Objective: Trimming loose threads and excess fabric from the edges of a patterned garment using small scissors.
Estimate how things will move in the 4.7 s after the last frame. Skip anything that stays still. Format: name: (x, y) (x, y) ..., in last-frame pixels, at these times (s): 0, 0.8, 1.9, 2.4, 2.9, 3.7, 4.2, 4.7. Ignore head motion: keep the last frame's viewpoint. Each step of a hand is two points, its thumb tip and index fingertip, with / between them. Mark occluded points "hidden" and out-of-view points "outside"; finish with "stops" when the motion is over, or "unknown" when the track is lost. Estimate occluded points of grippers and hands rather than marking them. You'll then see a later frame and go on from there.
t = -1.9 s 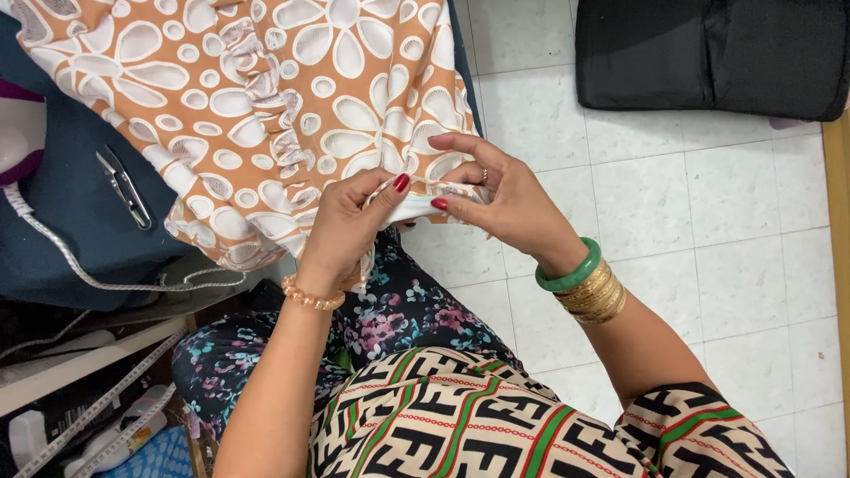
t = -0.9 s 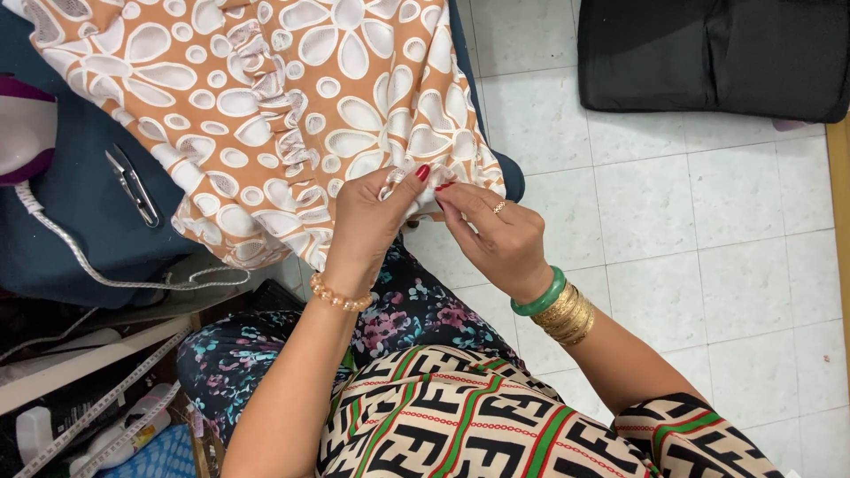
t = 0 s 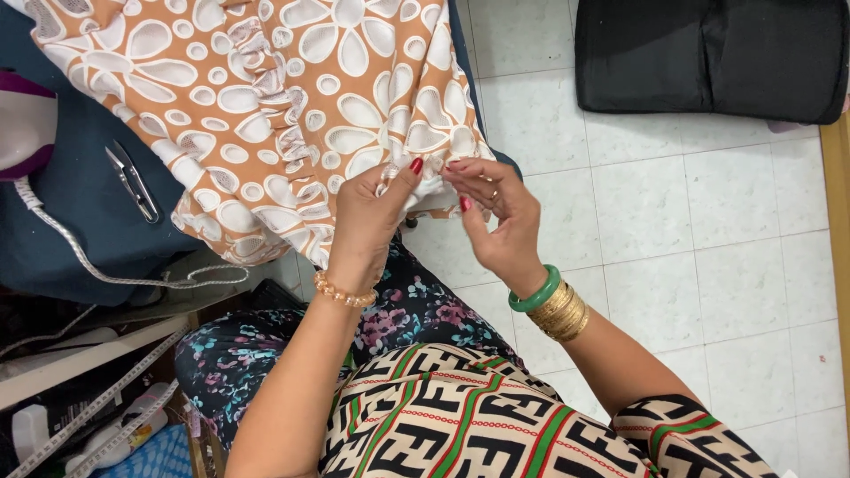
orange garment with white flower pattern: (276, 116) (277, 118) (281, 99) (296, 111) (304, 118) (301, 117) stops
left hand: (411, 166)/(417, 178) (422, 167)/(416, 194) (409, 182)/(409, 186) (447, 291)/(435, 287) (471, 207)/(467, 223) (459, 219)/(451, 205) (445, 234)/(432, 277) (446, 240)/(432, 273)
right hand: (463, 196)/(463, 175) (456, 184)/(450, 185) (519, 222)/(504, 220) (471, 200)/(461, 196) (475, 193)/(479, 173) (502, 197)/(492, 181) (478, 218)/(468, 214) (482, 216)/(475, 211)

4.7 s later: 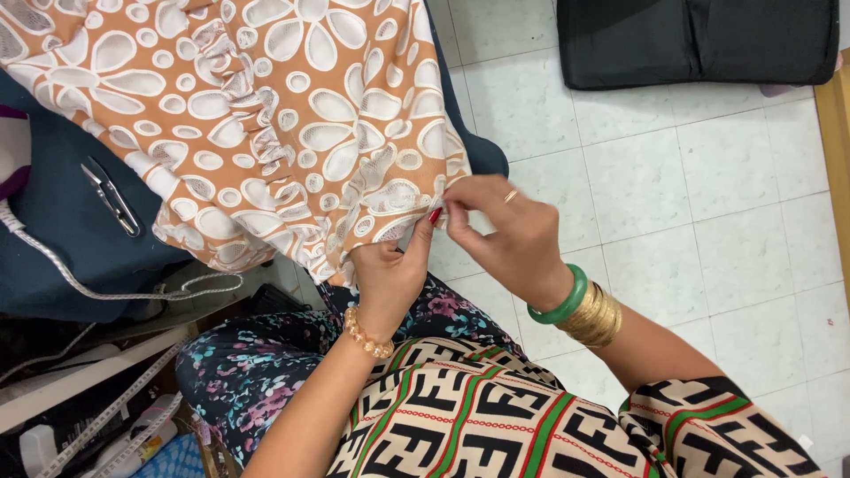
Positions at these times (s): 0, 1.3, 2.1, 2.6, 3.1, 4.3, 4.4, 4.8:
left hand: (425, 229)/(414, 264) (407, 200)/(413, 204) (364, 215)/(365, 215) (380, 188)/(386, 189) (390, 169)/(398, 164) (402, 170)/(405, 171) (400, 167)/(406, 169) (407, 165)/(415, 171)
right hand: (455, 201)/(446, 197) (446, 189)/(435, 201) (404, 248)/(436, 214) (442, 197)/(446, 204) (439, 133)/(421, 144) (446, 173)/(419, 143) (459, 161)/(466, 100) (431, 180)/(424, 168)

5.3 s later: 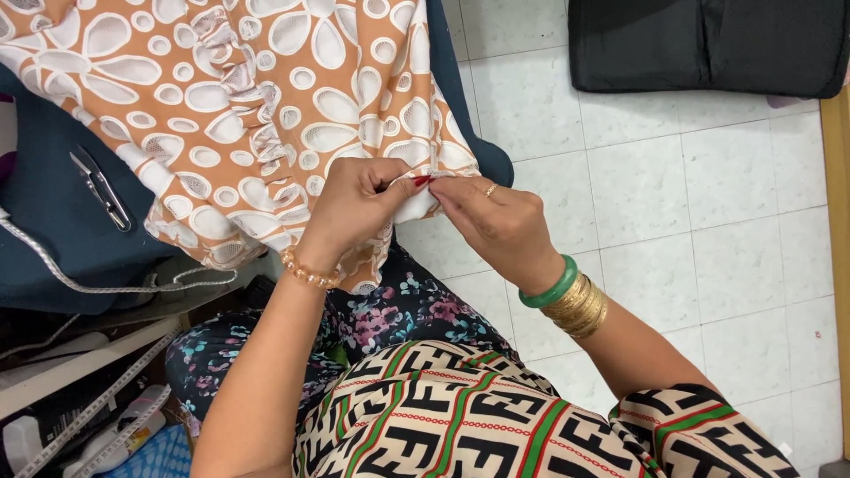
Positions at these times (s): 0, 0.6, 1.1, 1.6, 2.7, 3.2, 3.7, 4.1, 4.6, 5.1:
left hand: (411, 178)/(418, 186) (412, 175)/(422, 182) (416, 174)/(426, 183) (419, 172)/(428, 180) (414, 166)/(415, 197) (411, 166)/(407, 200) (418, 168)/(414, 200) (415, 166)/(410, 199) (407, 165)/(401, 201) (409, 175)/(415, 196)
right hand: (443, 193)/(430, 185) (463, 184)/(460, 167) (453, 179)/(447, 177) (497, 164)/(485, 171) (426, 194)/(422, 134) (457, 178)/(436, 125) (440, 191)/(428, 184) (439, 186)/(426, 184) (460, 187)/(454, 177) (438, 192)/(430, 187)

